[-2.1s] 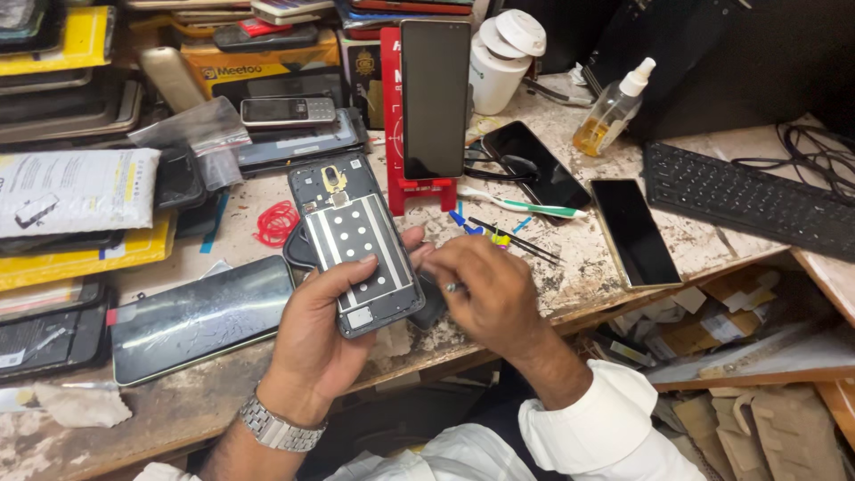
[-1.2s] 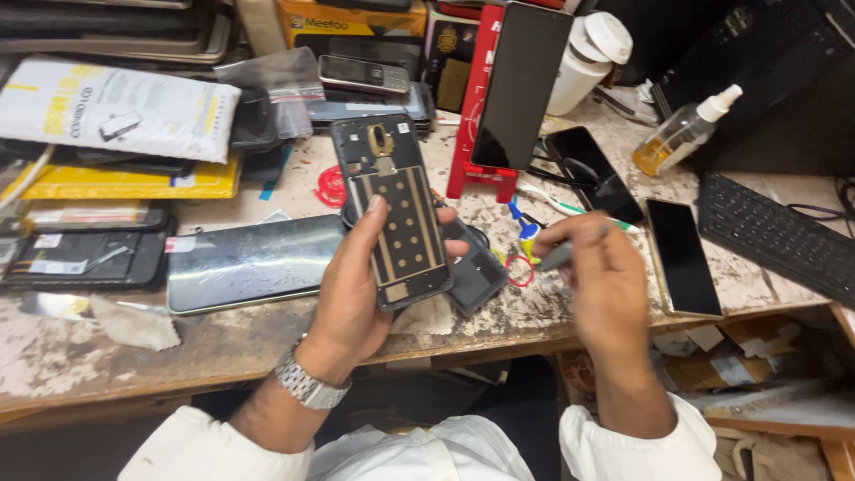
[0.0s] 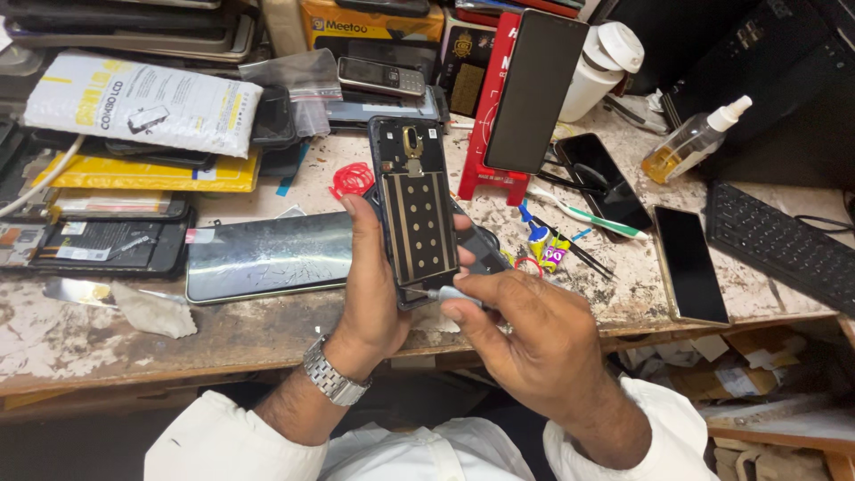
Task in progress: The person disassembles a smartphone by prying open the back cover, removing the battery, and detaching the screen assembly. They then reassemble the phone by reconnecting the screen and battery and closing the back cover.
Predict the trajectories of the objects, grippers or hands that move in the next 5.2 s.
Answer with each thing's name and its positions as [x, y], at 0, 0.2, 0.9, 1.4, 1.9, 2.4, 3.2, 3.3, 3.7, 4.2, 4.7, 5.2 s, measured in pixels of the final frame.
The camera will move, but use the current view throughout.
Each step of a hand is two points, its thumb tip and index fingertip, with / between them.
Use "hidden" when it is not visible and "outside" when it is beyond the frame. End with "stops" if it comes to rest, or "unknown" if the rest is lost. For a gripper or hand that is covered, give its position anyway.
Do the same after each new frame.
blue smartphone with back cover removed: [415, 210] [415, 209] [418, 209] [414, 208] [413, 206] [409, 204] [411, 204] [412, 205] [405, 212] [441, 218] stops
silver precision screwdriver: [461, 297] [459, 298] [444, 301] [456, 293] [460, 297] [464, 291] [472, 286] [470, 291] [526, 265] [535, 283] [478, 315] [464, 316]
left hand: [343, 203]/[448, 205] [344, 202]/[452, 210] [350, 203]/[450, 209] [349, 202]/[454, 213] [350, 200]/[442, 204] [350, 198]/[438, 200] [352, 192]/[453, 204] [349, 200]/[440, 199] [349, 203]/[436, 209] [393, 205]/[466, 217] [383, 196]/[466, 209] [382, 200]/[470, 224]
right hand: [448, 309]/[465, 287] [443, 312]/[463, 284] [450, 310]/[454, 289] [457, 302]/[469, 281] [462, 327]/[460, 289] [463, 309]/[469, 275] [452, 301]/[464, 260] [456, 303]/[464, 279] [517, 269]/[524, 255] [527, 290]/[535, 271] [478, 329]/[488, 310] [463, 338]/[468, 313]

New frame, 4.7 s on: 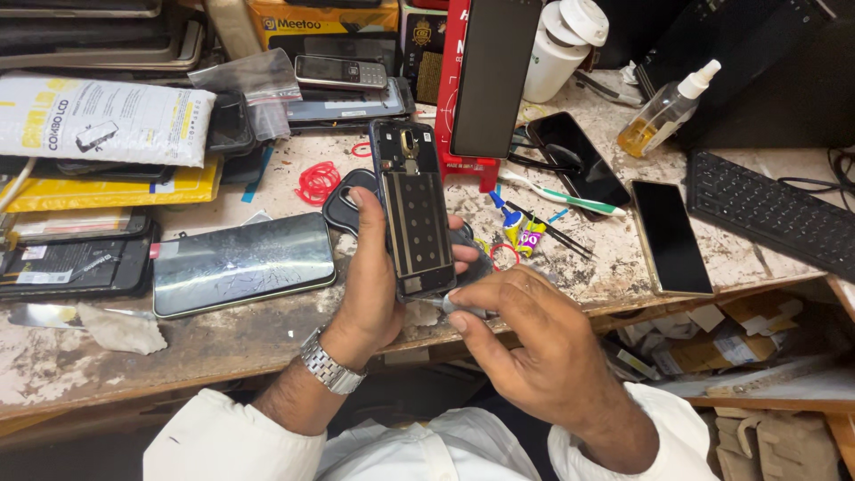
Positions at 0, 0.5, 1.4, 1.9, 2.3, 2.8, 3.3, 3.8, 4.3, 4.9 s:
blue smartphone with back cover removed: [413, 208] [411, 208] [402, 204] [401, 203] [399, 204] [399, 204] [382, 189] [350, 184] [364, 189] [340, 190]
silver precision screwdriver: [457, 306] [440, 309] [446, 305] [452, 300] [467, 301] [493, 289] [460, 276] [400, 295] [421, 290] [464, 250]
left hand: [355, 194]/[444, 200] [354, 198]/[449, 215] [352, 196]/[434, 198] [352, 193]/[433, 196] [348, 192]/[430, 198] [351, 194]/[435, 204] [357, 195]/[420, 195] [345, 212]/[384, 193] [359, 204]/[394, 191] [333, 203]/[373, 184]
right hand: [459, 321]/[466, 300] [442, 331]/[444, 305] [451, 327]/[449, 299] [457, 316]/[460, 295] [468, 320]/[471, 299] [493, 307]/[505, 281] [435, 284]/[440, 261] [409, 304]/[404, 266] [419, 297]/[426, 268] [460, 256]/[469, 228]

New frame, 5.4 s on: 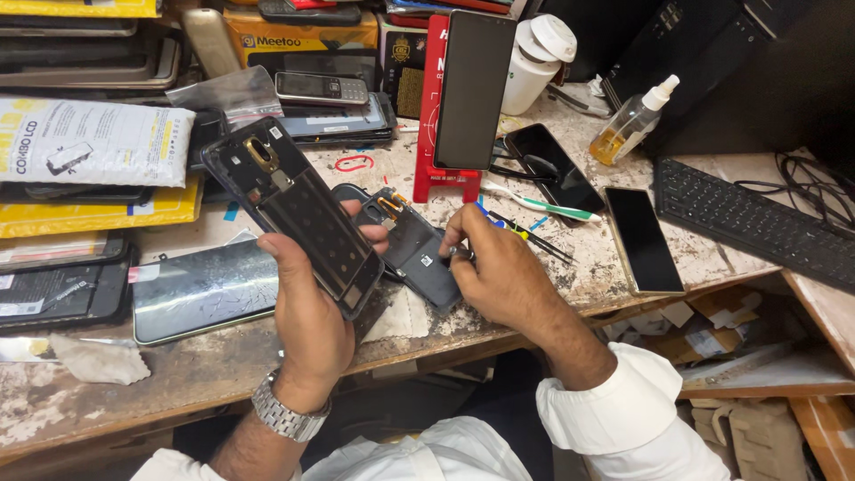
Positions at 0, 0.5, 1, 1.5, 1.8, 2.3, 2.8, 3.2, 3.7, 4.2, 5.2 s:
blue smartphone with back cover removed: [294, 218] [293, 235] [303, 276] [338, 317] [335, 326] [344, 306] [376, 262] [366, 282] [364, 376] [382, 456] [386, 458]
silver precision screwdriver: [458, 253] [466, 250] [497, 258] [488, 259] [497, 261] [503, 262] [511, 263] stops
left hand: [264, 238]/[352, 205] [245, 253]/[349, 219] [297, 287]/[322, 270] [320, 310]/[334, 272] [321, 307]/[349, 276] [326, 280]/[360, 262] [357, 242]/[389, 232] [355, 263]/[374, 245] [358, 348]/[410, 323] [396, 410]/[421, 396] [410, 439]/[434, 405]
right hand: [460, 258]/[456, 238] [442, 262]/[444, 246] [501, 273]/[491, 246] [489, 268]/[483, 240] [495, 269]/[491, 242] [445, 276]/[442, 259] [427, 315]/[418, 296] [444, 290]/[448, 285] [460, 305]/[462, 281] [463, 375]/[450, 361] [474, 414]/[456, 408]

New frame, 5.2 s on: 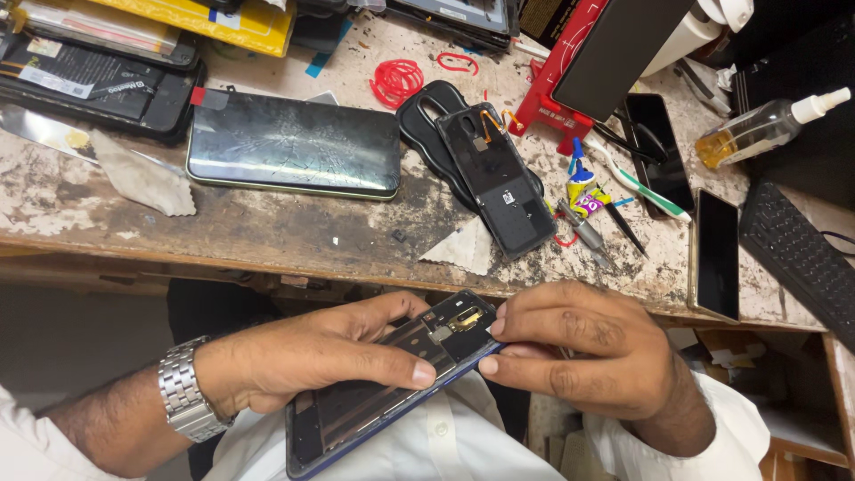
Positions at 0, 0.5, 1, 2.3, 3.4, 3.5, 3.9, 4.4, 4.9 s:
blue smartphone with back cover removed: [394, 382] [392, 382] [381, 368] [200, 219] outside outside outside outside outside
left hand: [424, 372]/[444, 346] [421, 376]/[442, 346] [379, 317]/[437, 309] [263, 267]/[222, 185] outside outside outside outside unknown
right hand: [499, 371]/[488, 360] [494, 375]/[485, 363] [480, 350]/[478, 327] [437, 249]/[425, 226] [406, 231]/[405, 197] [406, 230]/[404, 197] [417, 239]/[415, 210] [423, 245]/[420, 217] [429, 244]/[425, 218]

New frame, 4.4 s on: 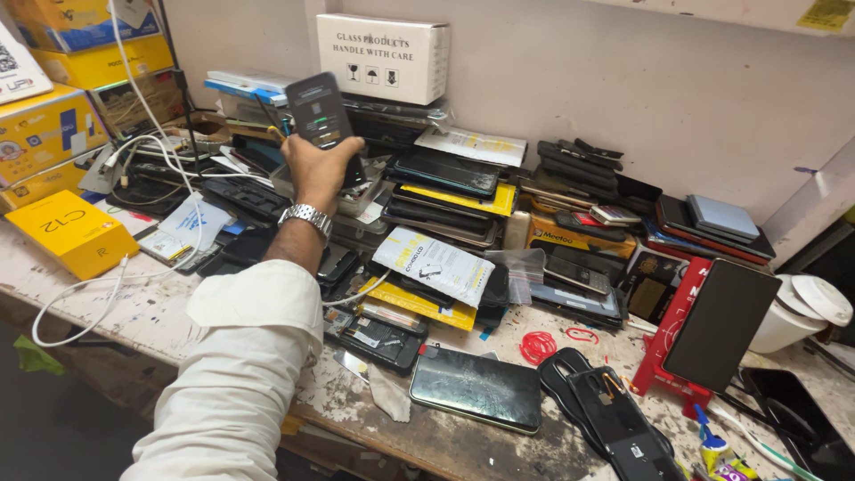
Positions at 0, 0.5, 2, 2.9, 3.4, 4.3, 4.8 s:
blue smartphone with back cover removed: [325, 130] [309, 103] [565, 397] [537, 384] [531, 385] [559, 373] [599, 345]
thin metal pry blade: hidden hidden [641, 426] outside outside [604, 460] [633, 399]
left hand: [367, 130]/[326, 124] [359, 99]/[279, 67] [580, 442]/[580, 376] [580, 448]/[551, 357] [581, 450]/[545, 354] [594, 433]/[570, 362] [621, 397]/[579, 321]
right hand: outside/[547, 457] outside/[554, 458] [637, 438]/[639, 421] outside outside [624, 475]/[614, 459] [601, 419]/[607, 411]

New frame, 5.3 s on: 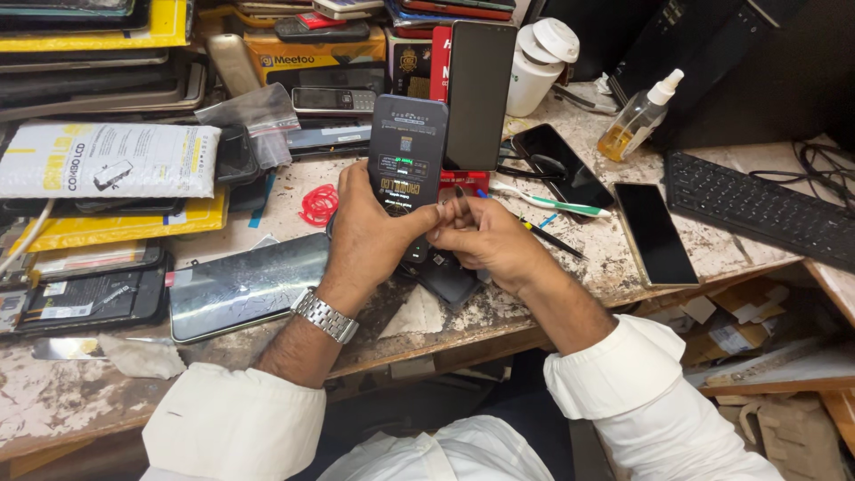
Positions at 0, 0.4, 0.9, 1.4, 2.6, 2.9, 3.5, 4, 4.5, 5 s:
blue smartphone with back cover removed: [405, 178] [412, 176] [407, 171] [404, 174] [367, 179] [380, 201] [432, 225] [373, 250] [379, 250] [418, 230]
thin metal pry blade: [461, 207] [475, 204] [464, 216] [459, 223] [505, 213] [517, 221] [522, 226] [528, 231] hidden hidden
left hand: [435, 212]/[380, 163] [441, 207]/[387, 162] [437, 202]/[377, 154] [432, 205]/[369, 154] [391, 205]/[385, 168] [414, 245]/[376, 172] [400, 254]/[318, 138] [358, 250]/[337, 194] [417, 270]/[365, 199] [404, 240]/[346, 153]
right hand: [433, 236]/[439, 226] [439, 232]/[449, 223] [441, 226]/[439, 220] [445, 230]/[435, 221] [508, 227]/[509, 201] [502, 219]/[499, 196] [518, 240]/[492, 227] [447, 315]/[436, 275] [475, 250]/[459, 218] [450, 251]/[459, 223]

